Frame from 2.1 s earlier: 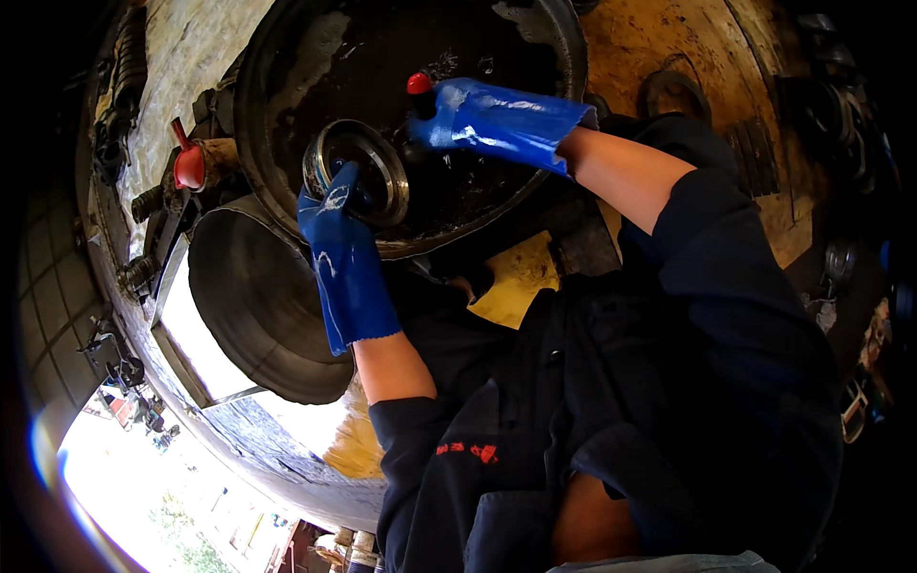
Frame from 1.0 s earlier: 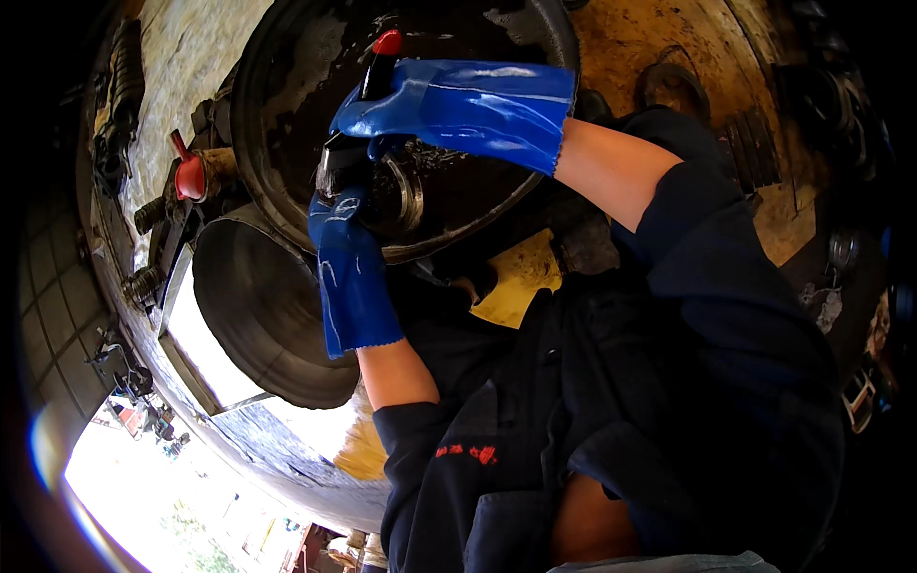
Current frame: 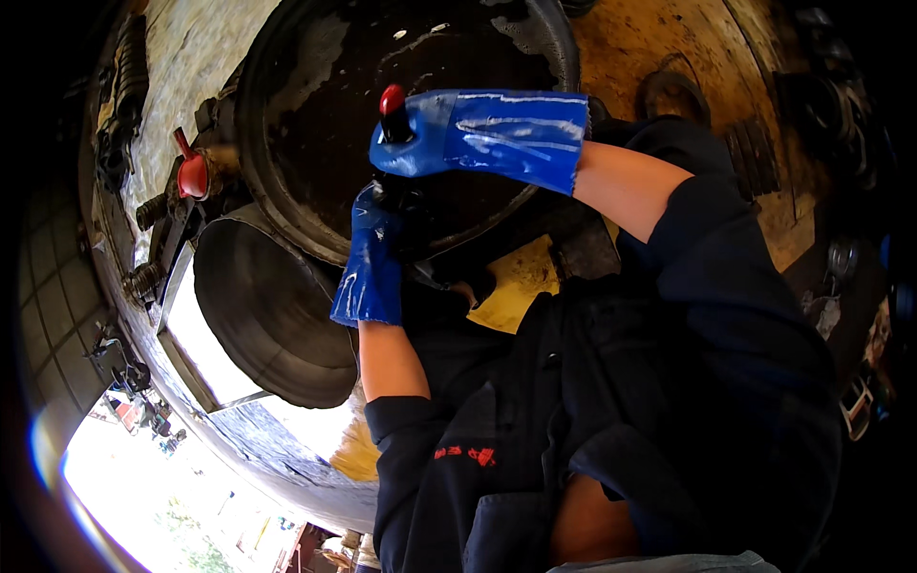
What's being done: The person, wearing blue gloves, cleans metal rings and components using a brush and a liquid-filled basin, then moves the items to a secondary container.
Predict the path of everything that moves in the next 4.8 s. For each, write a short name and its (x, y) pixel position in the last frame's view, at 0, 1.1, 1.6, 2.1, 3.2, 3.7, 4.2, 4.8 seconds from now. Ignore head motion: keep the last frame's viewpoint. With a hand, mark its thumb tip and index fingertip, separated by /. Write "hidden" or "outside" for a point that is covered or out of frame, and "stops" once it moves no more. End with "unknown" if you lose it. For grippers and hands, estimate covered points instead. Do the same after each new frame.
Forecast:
shiny steel bearing ring: (398, 198) (424, 140) (389, 204) (391, 193) (388, 197) (423, 145) (391, 188) (409, 166)
red-tipped cleaning brush: (396, 129) (439, 93) (386, 145) (390, 133) (389, 128) (430, 97) (420, 107) (457, 86)
left hand: (418, 199)/(406, 176) (414, 149)/(401, 145) (412, 207)/(403, 191) (411, 200)/(395, 194) (403, 208)/(385, 203) (434, 146)/(413, 132) (395, 213)/(367, 206) (407, 205)/(384, 198)
right hand: (386, 155)/(409, 159) (440, 113)/(449, 104) (389, 155)/(398, 158) (407, 102)/(417, 101) (391, 144)/(405, 150) (436, 122)/(447, 110) (413, 94)/(439, 129) (449, 123)/(462, 123)

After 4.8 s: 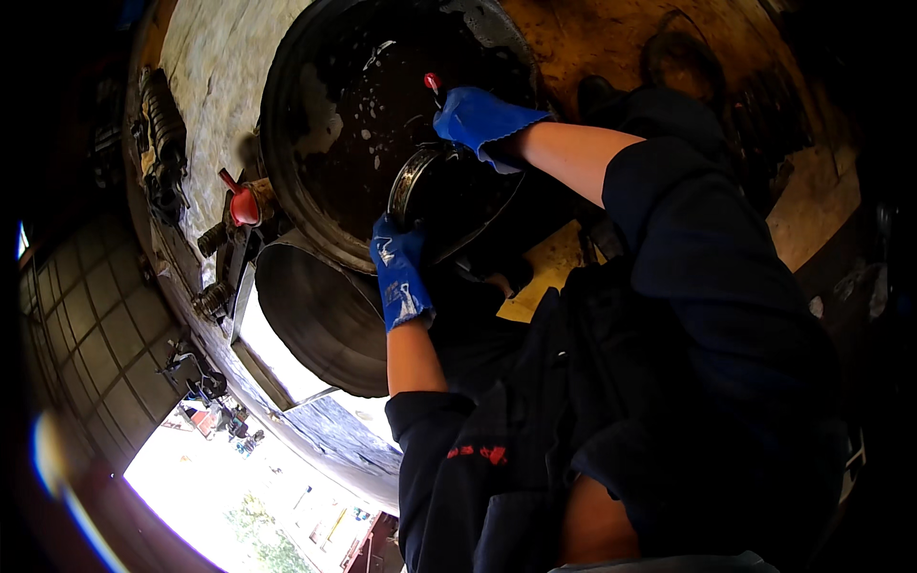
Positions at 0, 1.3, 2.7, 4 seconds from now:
shiny steel bearing ring: (418, 183) (405, 186) (426, 170) (450, 137)
red-tipped cleaning brush: (441, 103) (393, 92) hidden hidden
left hand: (421, 219)/(402, 215) (372, 175)/(410, 181) (269, 324)/(267, 297) (443, 329)/(408, 316)
right hand: (440, 139)/(453, 136) (388, 204)/(411, 204) (414, 182)/(419, 178) (426, 139)/(433, 139)

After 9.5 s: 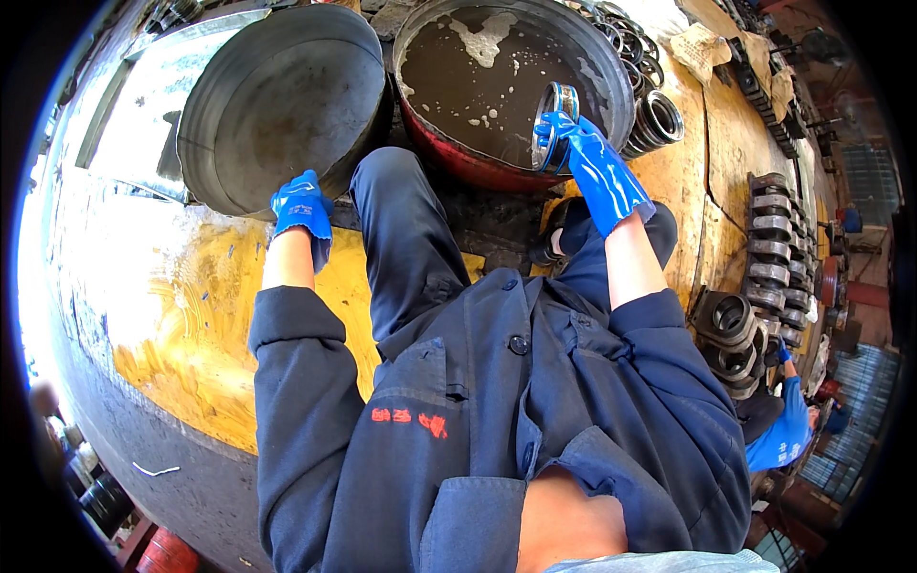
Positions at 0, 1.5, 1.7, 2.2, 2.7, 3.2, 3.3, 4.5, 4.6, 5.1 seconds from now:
shiny steel bearing ring: hidden hidden hidden (550, 110) (541, 124) (555, 127) (556, 127) (555, 126) (553, 127) (568, 114)
left hand: (323, 202)/(311, 185) (324, 203)/(309, 186) (323, 202)/(311, 185) (310, 204)/(294, 188) (310, 97)/(298, 81) (447, 130)/(436, 119) (447, 130)/(436, 119) (452, 136)/(435, 123) (452, 137)/(436, 124) (452, 127)/(433, 112)

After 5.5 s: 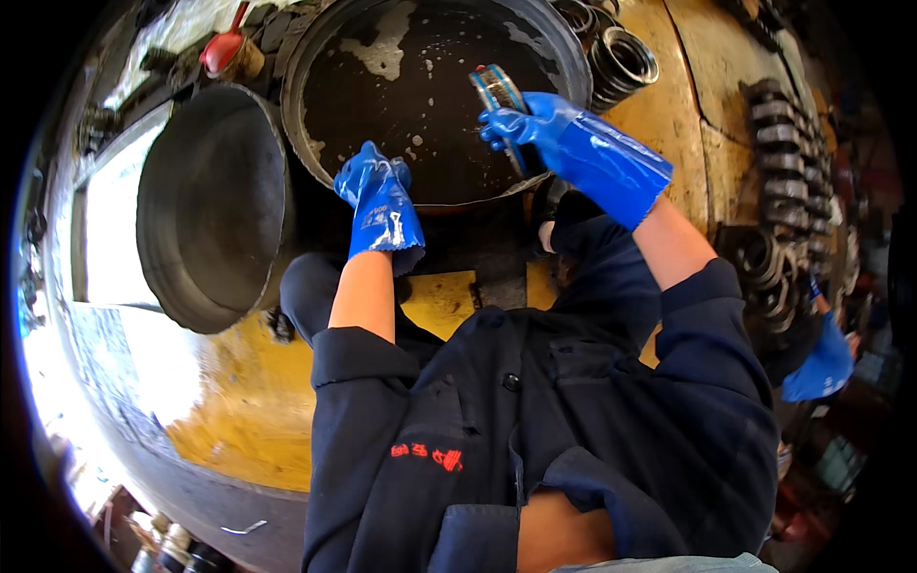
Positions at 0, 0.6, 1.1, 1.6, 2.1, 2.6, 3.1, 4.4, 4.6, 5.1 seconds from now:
shiny steel bearing ring: (503, 115) (538, 88) (605, 90) (654, 48) (641, 50) stops
left hand: (397, 160)/(376, 156) (402, 155)/(389, 149) (399, 159)/(374, 152) (386, 180)/(363, 167) (383, 185)/(360, 171) (383, 186)/(360, 172) (387, 185)/(363, 172) (333, 81)/(328, 78) (340, 81)/(336, 78) (355, 85)/(346, 78)
right hand: (493, 119)/(492, 119) (526, 90)/(530, 86) (599, 99)/(597, 98) (632, 63)/(640, 60) (616, 57)/(619, 59) (625, 79)/(625, 70) (626, 76)/(631, 62) (459, 25)/(484, 11) (441, 65)/(450, 41) (456, 53)/(459, 50)

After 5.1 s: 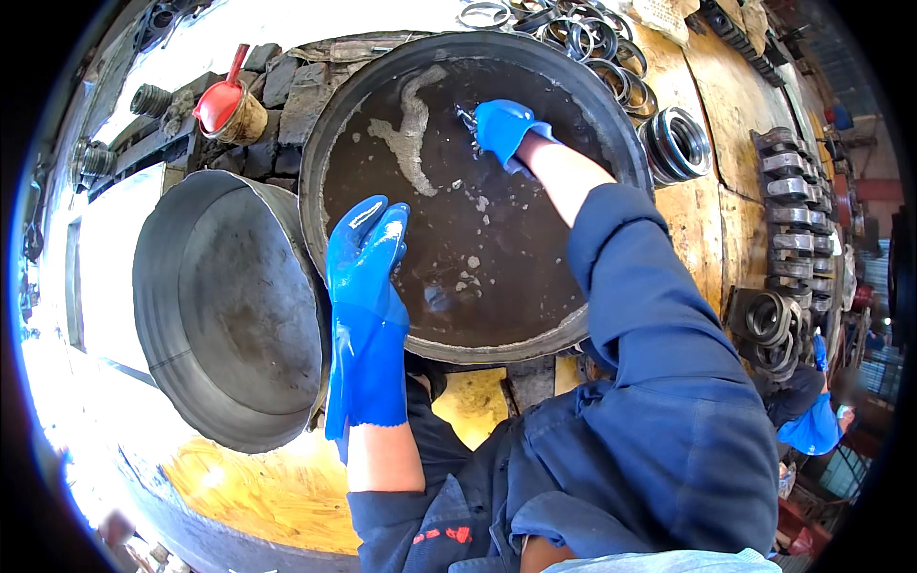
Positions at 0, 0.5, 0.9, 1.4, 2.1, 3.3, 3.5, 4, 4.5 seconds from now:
red-tipped cleaning brush: (537, 178) (537, 178) (537, 178) (537, 178) (553, 180) (494, 258) (534, 237) (532, 226) (542, 226)
oily steel bearing ring: (468, 120) (515, 143) (470, 248) (463, 251) (490, 257) (431, 279) (430, 273) (430, 270) (442, 262)
left hand: (397, 221)/(380, 200) (422, 211)/(409, 199) (456, 235)/(449, 236) (470, 277)/(446, 262) (475, 285)/(457, 262) (441, 294)/(430, 268) (432, 299)/(412, 272) (426, 302)/(403, 274) (437, 297)/(417, 270)
right hand: (489, 138)/(490, 132) (542, 138)/(526, 140) (457, 260)/(447, 258) (531, 260)/(544, 256) (521, 199)/(529, 199) (477, 256)/(481, 260) (517, 238)/(513, 244) (505, 236)/(501, 238) (518, 231)/(520, 235)

